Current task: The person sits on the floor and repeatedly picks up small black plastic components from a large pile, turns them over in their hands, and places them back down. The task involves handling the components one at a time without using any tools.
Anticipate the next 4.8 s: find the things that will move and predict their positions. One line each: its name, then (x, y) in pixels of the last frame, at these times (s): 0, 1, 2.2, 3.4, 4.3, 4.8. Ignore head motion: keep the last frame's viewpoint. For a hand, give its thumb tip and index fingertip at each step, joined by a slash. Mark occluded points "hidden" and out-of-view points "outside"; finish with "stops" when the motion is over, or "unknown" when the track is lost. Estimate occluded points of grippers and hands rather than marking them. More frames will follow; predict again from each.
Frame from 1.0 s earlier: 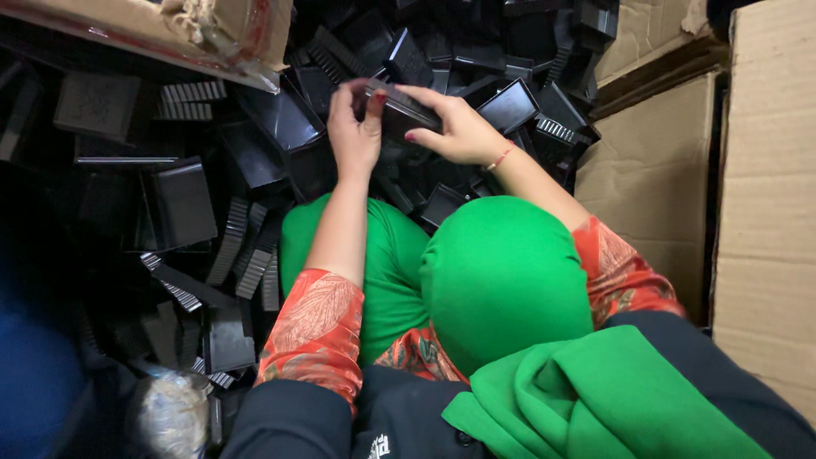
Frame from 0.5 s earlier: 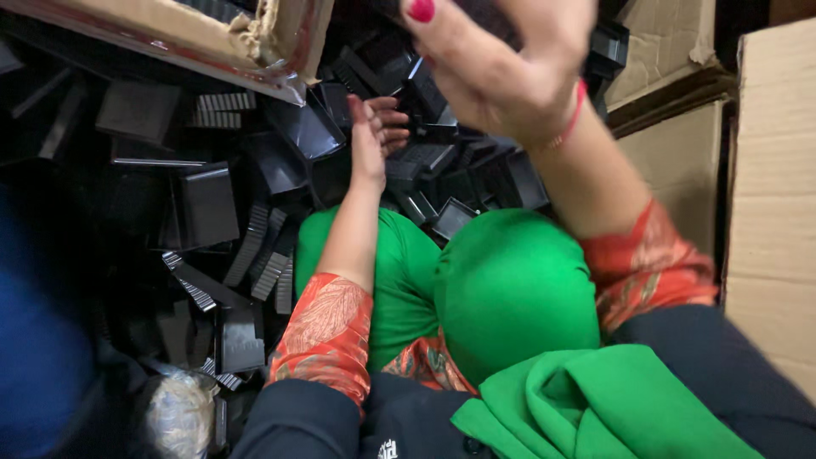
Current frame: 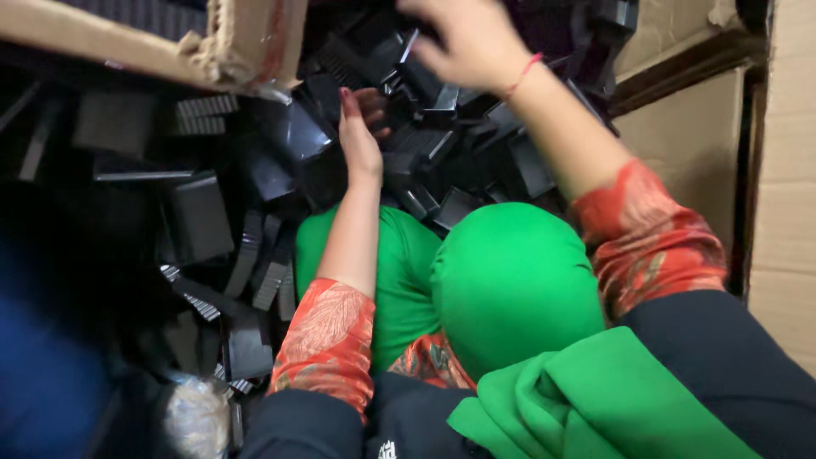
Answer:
black plastic tray shell: hidden hidden (383, 132) (391, 137) (397, 110) (389, 116)
ribbed black plastic piece: hidden hidden hidden (518, 66) (404, 103) (393, 111)
left hand: (344, 87)/(376, 86) (401, 125)/(404, 130) (353, 94)/(355, 82) (350, 98)/(380, 88) (387, 101)/(384, 86) (389, 105)/(375, 85)
right hand: (411, 67)/(399, 12) (310, 99)/(319, 16) (449, 65)/(439, 58) (427, 119)/(465, 80) (415, 127)/(398, 79) (412, 128)/(394, 87)

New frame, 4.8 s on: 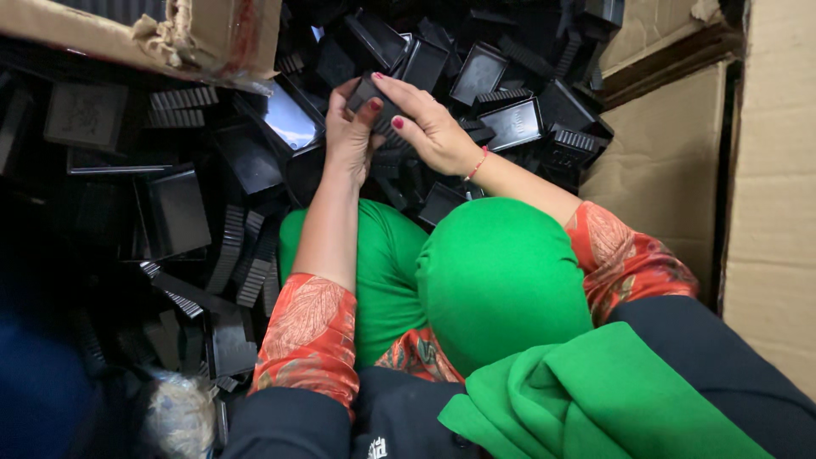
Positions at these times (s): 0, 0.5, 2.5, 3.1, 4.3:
black plastic tray shell: (423, 64) (423, 64) (423, 64) (388, 134) (379, 105)
left hand: (376, 99)/(363, 78) (372, 98)/(361, 75) (326, 91)/(382, 87) (341, 92)/(376, 93) (373, 100)/(364, 77)
right hand: (398, 122)/(380, 80) (394, 130)/(377, 82) (421, 55)/outside (379, 96)/(365, 87) (403, 138)/(387, 80)

